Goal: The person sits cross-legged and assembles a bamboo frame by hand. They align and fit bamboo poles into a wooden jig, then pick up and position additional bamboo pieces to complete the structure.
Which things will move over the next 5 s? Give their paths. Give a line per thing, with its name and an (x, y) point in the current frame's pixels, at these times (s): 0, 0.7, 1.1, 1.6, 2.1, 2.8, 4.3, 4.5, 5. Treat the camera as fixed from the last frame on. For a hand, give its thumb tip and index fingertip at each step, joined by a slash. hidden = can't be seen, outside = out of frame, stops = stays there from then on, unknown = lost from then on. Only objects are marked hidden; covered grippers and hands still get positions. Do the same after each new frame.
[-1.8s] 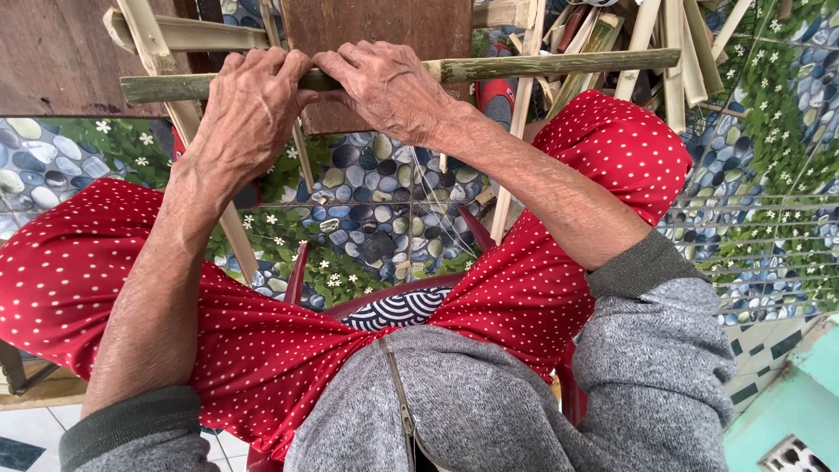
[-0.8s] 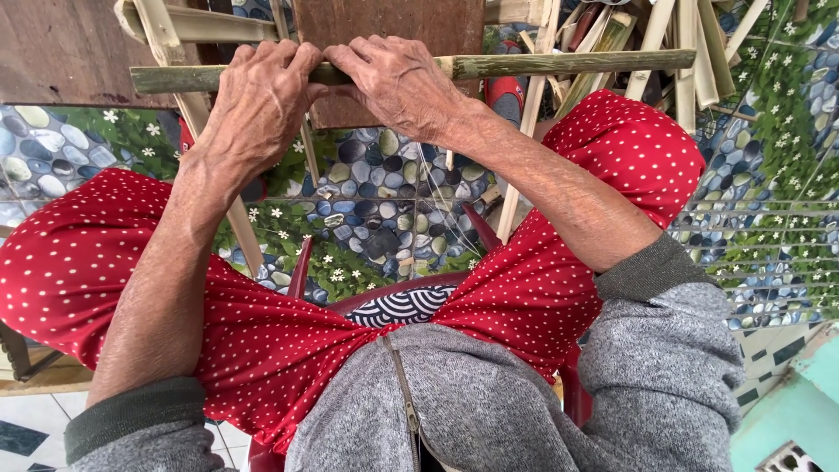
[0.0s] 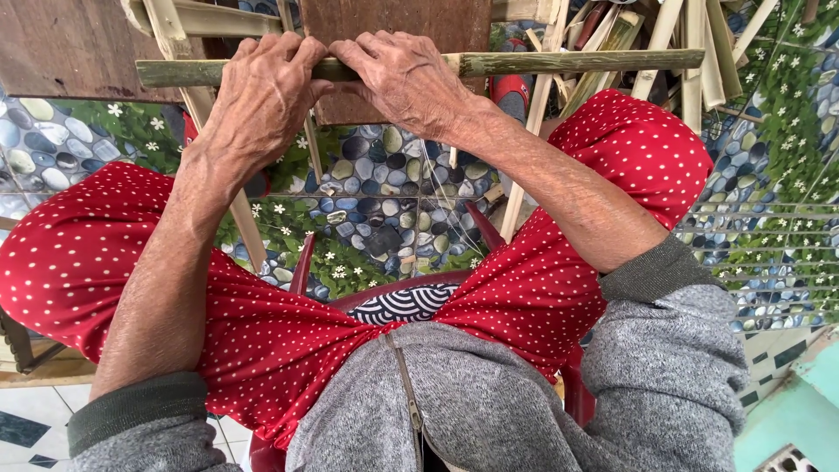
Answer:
right hand: (351, 72)/(334, 45) (350, 71)/(334, 44) (353, 71)/(335, 45) (350, 74)/(335, 45) (353, 74)/(334, 44) (351, 73)/(335, 44) (374, 83)/(361, 23) (367, 81)/(355, 34) (363, 75)/(353, 49)

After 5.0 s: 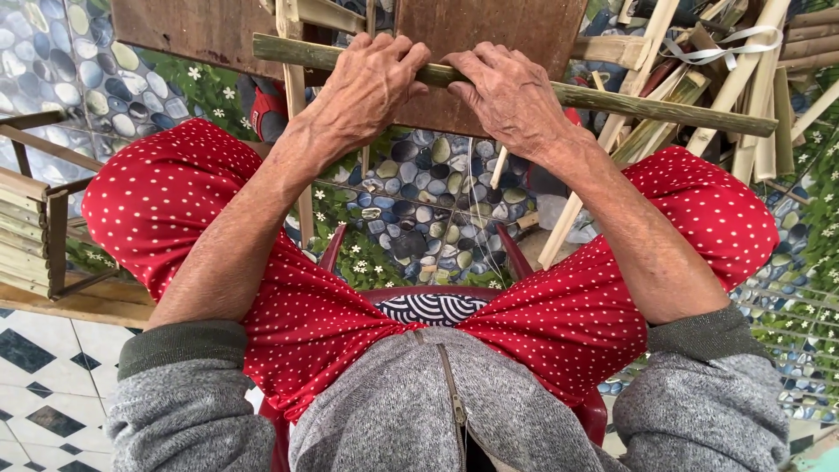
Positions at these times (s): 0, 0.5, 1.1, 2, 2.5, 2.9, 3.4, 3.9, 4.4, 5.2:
thin green bamboo pole: (511, 85) (512, 88) (487, 87) (477, 52) (491, 31) (489, 17) (491, 2) outside outside outside
left hand: (427, 84)/(416, 65) (426, 83)/(418, 64) (441, 81)/(441, 19) unknown
right hand: (455, 84)/(451, 58) (456, 86)/(451, 55) (441, 77)/(459, 29) (466, 11)/outside outside outside (476, 22)/(470, 7) outside (763, 81)/(689, 11) (727, 150)/(740, 153)

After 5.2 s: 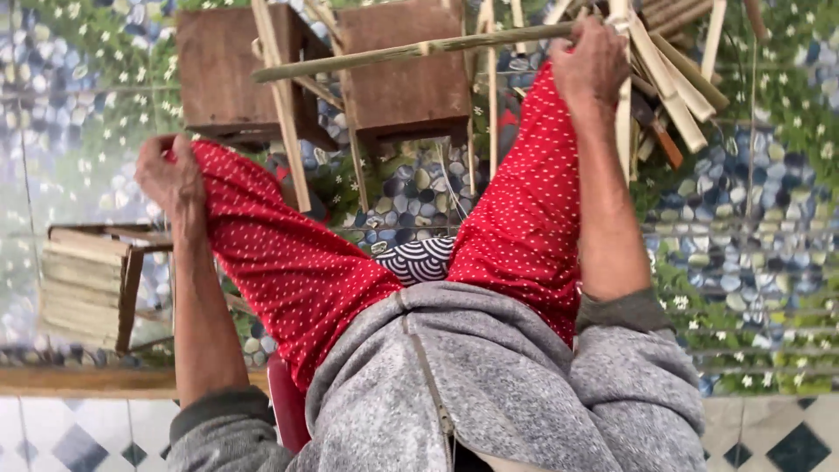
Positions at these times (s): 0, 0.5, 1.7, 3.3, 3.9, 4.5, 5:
left hand: (177, 143)/(183, 144) (197, 129)/(203, 144) (185, 126)/(187, 133) (197, 121)/(183, 127) (165, 131)/(185, 116) (175, 140)/(171, 127) (190, 158)/(163, 137)
right hand: (561, 42)/(571, 40) (554, 47)/(564, 61) (550, 41)/(551, 52) unknown

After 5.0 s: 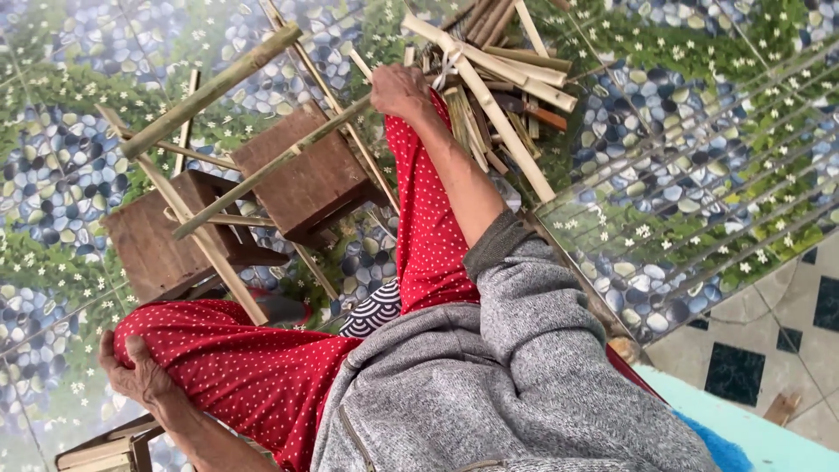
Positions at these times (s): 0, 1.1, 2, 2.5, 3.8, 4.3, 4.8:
left hand: (133, 334)/(108, 329) (126, 340)/(114, 347) (105, 343)/(110, 349) (103, 331)/(106, 345) (101, 315)/(100, 311) (108, 301)/(105, 307) (121, 285)/(121, 299)
right hand: (376, 87)/(381, 99) (374, 89)/(380, 96) (366, 92)/(371, 87) (364, 92)/(366, 91) (372, 90)/(368, 96) (373, 88)/(371, 97) (378, 92)/(384, 93)

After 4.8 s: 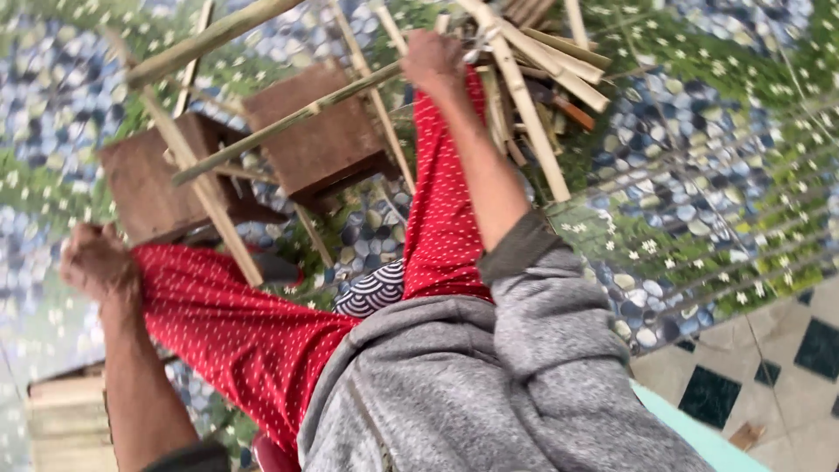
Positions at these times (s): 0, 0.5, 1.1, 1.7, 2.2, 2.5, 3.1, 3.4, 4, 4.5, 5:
left hand: (109, 223)/(107, 238) (110, 216)/(104, 233) (85, 217)/(113, 231) (121, 221)/(125, 237) (116, 222)/(113, 230) (110, 227)/(113, 231) (99, 235)/(109, 234) (97, 232)/(110, 236) (119, 222)/(124, 243) (114, 221)/(121, 240) (108, 217)/(113, 239)

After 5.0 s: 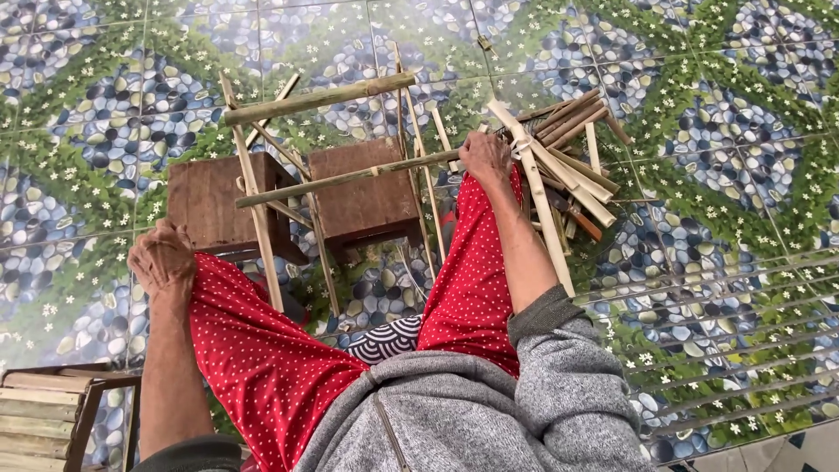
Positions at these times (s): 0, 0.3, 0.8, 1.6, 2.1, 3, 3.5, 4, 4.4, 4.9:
left hand: (178, 224)/(175, 243) (182, 219)/(174, 239) (177, 224)/(172, 239) (175, 227)/(170, 236) (182, 223)/(177, 236) (180, 232)/(176, 242) (198, 244)/(189, 252) (185, 250)/(187, 241) (177, 237)/(186, 229) (170, 238)/(178, 230)
right hand: (468, 144)/(467, 151) (472, 134)/(471, 144) (476, 133)/(474, 142) (473, 136)/(471, 143) (479, 135)/(477, 143) (467, 143)/(468, 149) (465, 140)/(464, 147) (472, 133)/(470, 132) (478, 127)/(470, 126) (467, 133)/(457, 133)

